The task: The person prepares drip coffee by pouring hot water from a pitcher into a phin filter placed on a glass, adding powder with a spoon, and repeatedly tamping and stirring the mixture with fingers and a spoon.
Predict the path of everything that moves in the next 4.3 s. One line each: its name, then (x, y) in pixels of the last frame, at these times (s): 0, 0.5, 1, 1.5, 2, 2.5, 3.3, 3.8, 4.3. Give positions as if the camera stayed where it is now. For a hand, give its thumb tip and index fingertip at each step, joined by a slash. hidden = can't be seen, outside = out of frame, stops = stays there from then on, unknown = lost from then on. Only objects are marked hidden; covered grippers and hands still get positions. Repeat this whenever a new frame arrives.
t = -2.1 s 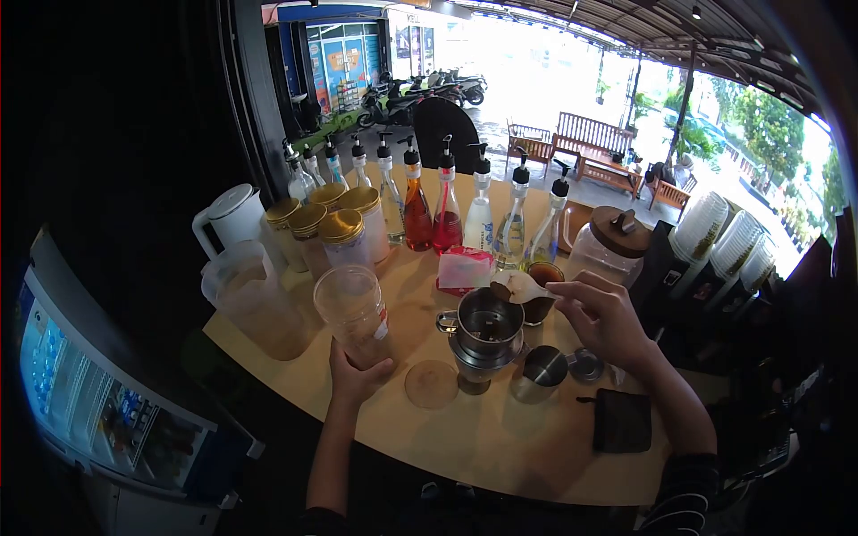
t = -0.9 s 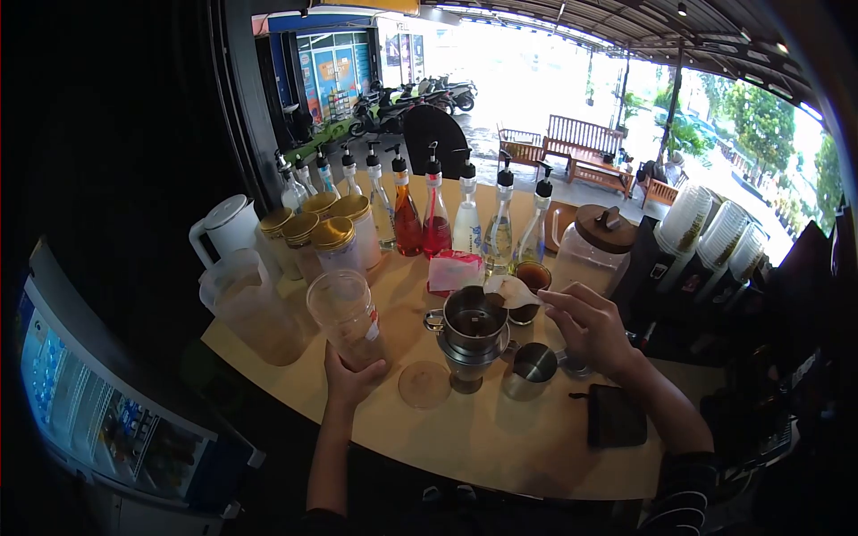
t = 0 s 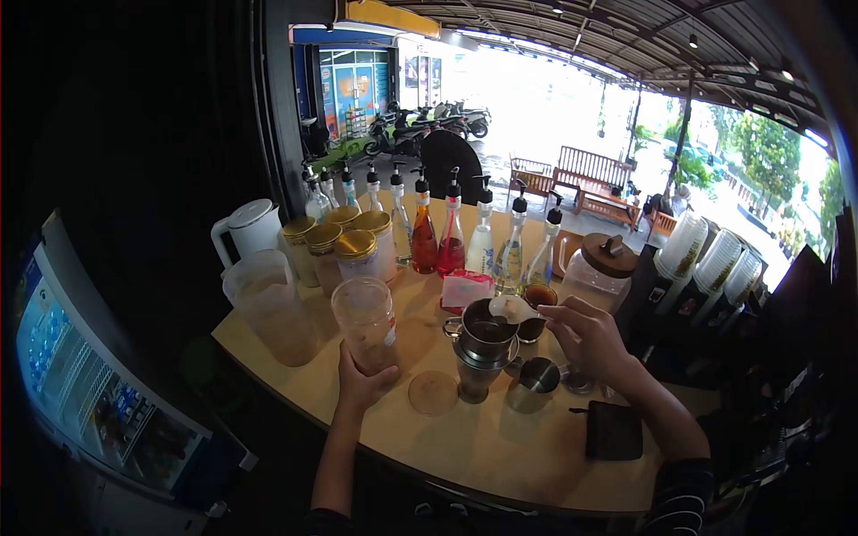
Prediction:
white plastic scoop: (516, 310) (379, 277) hidden hidden hidden hidden hidden hidden hidden
metal phin filter: (487, 334) (487, 334) (487, 334) (484, 330) (477, 319) (488, 320) stops
small steel pitcher: (534, 385) (534, 385) (534, 385) (534, 385) (535, 385) (542, 383) (544, 287) (537, 278) (535, 275)
left hand: (397, 369)/(362, 336) (395, 369)/(354, 336) (389, 364)/(350, 331) (493, 392)/(469, 353) (492, 383)/(461, 343) (493, 353)/(457, 288) (495, 353)/(463, 289) stops
right hand: (552, 324)/(542, 310) (416, 276)/(401, 267) (445, 289)/(421, 272) (560, 369)/(557, 363) (561, 374)/(559, 377) (567, 367)/(570, 373) (561, 261)/(567, 258) (544, 250)/(559, 249) (541, 248)/(546, 245)

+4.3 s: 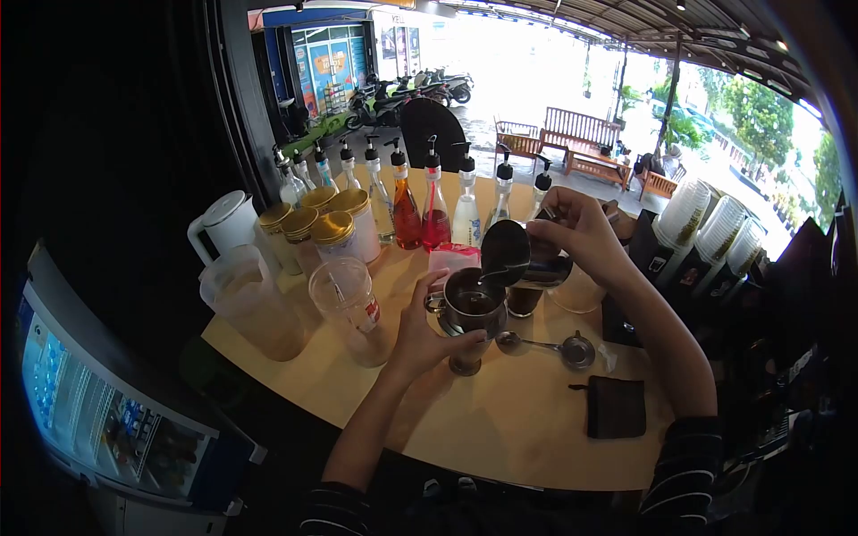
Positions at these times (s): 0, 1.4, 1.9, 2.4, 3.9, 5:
small steel pitcher: (523, 255) (533, 252) (557, 355) (528, 387) stops
long metal spoon: (531, 343) (531, 343) (531, 343) (531, 343) (471, 290) (476, 287)
right hand: (528, 222)/(534, 219) (537, 221)/(553, 222) (577, 326)/(590, 328) (548, 361)/(552, 366) (496, 294)/(494, 286) (495, 294)/(493, 283)

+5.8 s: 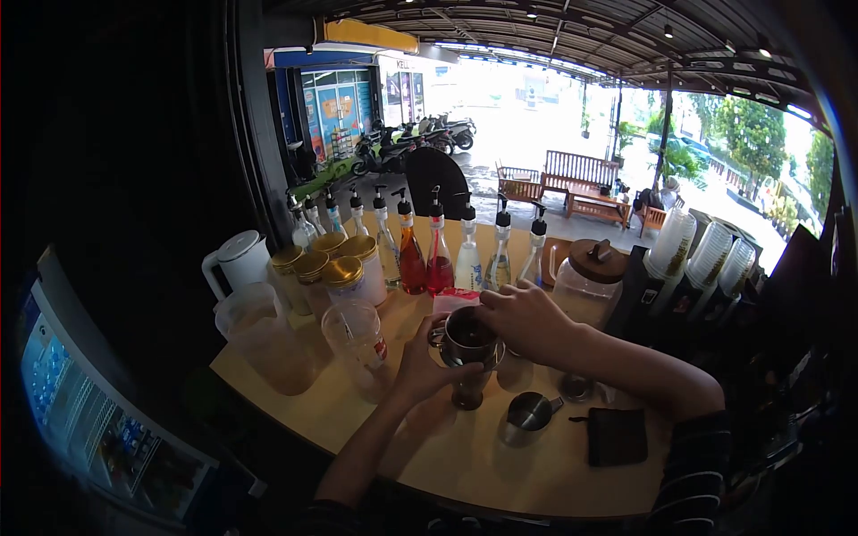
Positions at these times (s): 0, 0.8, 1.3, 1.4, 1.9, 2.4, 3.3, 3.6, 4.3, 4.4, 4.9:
left hand: (483, 370)/(451, 316) (496, 355)/(463, 303) (489, 352)/(469, 294) (488, 350)/(466, 294) (480, 360)/(469, 300) (486, 352)/(453, 297) (472, 356)/(463, 292) (474, 355)/(467, 291) (464, 358)/(468, 290) (466, 358)/(469, 289) (485, 351)/(450, 298)
right hand: (502, 324)/(490, 311) (507, 333)/(486, 326) (516, 317)/(496, 311) (512, 328)/(493, 325) (512, 329)/(501, 330) (503, 332)/(489, 322) (502, 323)/(491, 323) (494, 328)/(486, 326) (498, 315)/(498, 312) (498, 328)/(498, 327) (494, 334)/(488, 319)

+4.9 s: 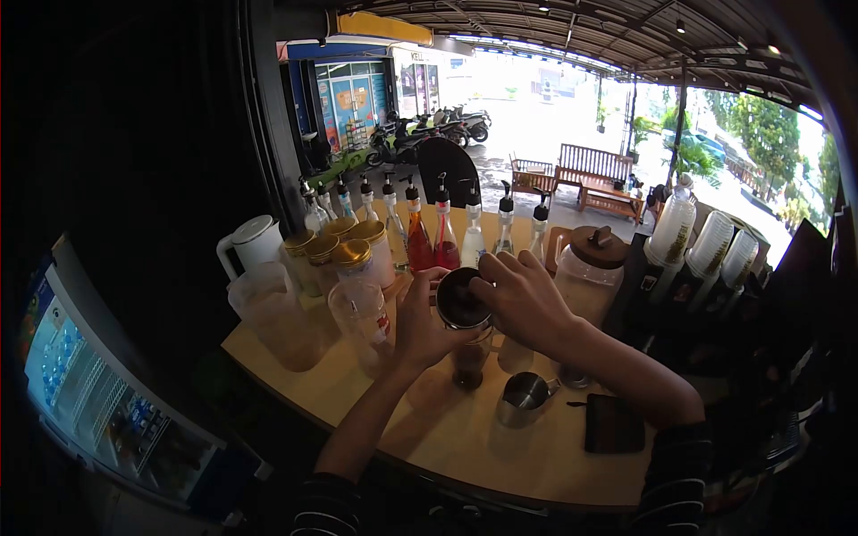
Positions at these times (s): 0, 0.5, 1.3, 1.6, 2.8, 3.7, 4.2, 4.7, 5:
left hand: (480, 325)/(447, 273) (481, 330)/(456, 272) (474, 327)/(464, 268) (460, 331)/(464, 267) (488, 333)/(461, 273) (470, 338)/(471, 273) (485, 332)/(456, 272) (464, 337)/(463, 273) (473, 348)/(468, 274)

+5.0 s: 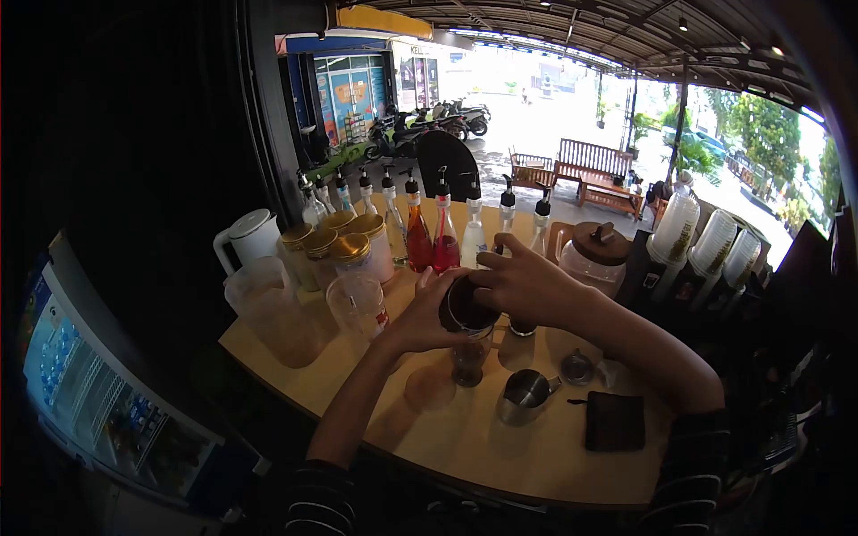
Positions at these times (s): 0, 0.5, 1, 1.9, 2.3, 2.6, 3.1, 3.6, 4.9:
left hand: (474, 346)/(469, 270) (474, 332)/(465, 265) (456, 334)/(466, 262) (460, 338)/(469, 263) (461, 339)/(468, 264) (481, 328)/(458, 268) (482, 318)/(447, 271) (472, 329)/(462, 269) (467, 331)/(454, 270)
right hand: (494, 294)/(497, 295) (498, 290)/(497, 290) (495, 305)/(490, 302) (496, 293)/(497, 292) (496, 286)/(497, 287) (490, 294)/(482, 286) (494, 303)/(485, 293) (505, 288)/(497, 290) (494, 308)/(487, 307)

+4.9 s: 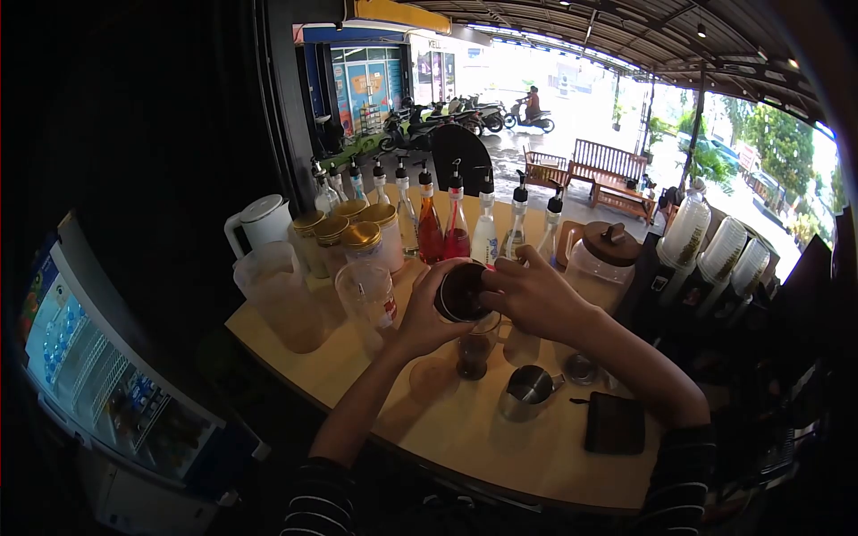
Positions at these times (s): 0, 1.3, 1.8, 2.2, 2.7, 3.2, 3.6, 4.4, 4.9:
metal phin filter: (464, 293) (488, 305) (479, 307) stops
small steel pitcher: (526, 393) (526, 393) (526, 393) (535, 386) (554, 282) (510, 239) (502, 238) (514, 239) (508, 235)
long metal spoon: (476, 297) (494, 279) (502, 286) (469, 274) (447, 266) (446, 262) (447, 262) (444, 263) (431, 260)
left hand: (474, 322)/(464, 261) (500, 301)/(497, 279) (499, 288)/(494, 282) (470, 272)/(463, 267) (433, 252)/(426, 257) (430, 251)/(425, 251) (432, 251)/(426, 250) (431, 255)/(426, 255) (419, 252)/(412, 252)
right hand: (502, 301)/(495, 300) (509, 286)/(504, 276) (553, 363)/(552, 356) (559, 374)/(555, 381) (579, 259)/(581, 265) (518, 217)/(533, 220) (509, 219)/(525, 219) (521, 222)/(538, 221) (517, 215)/(530, 214)

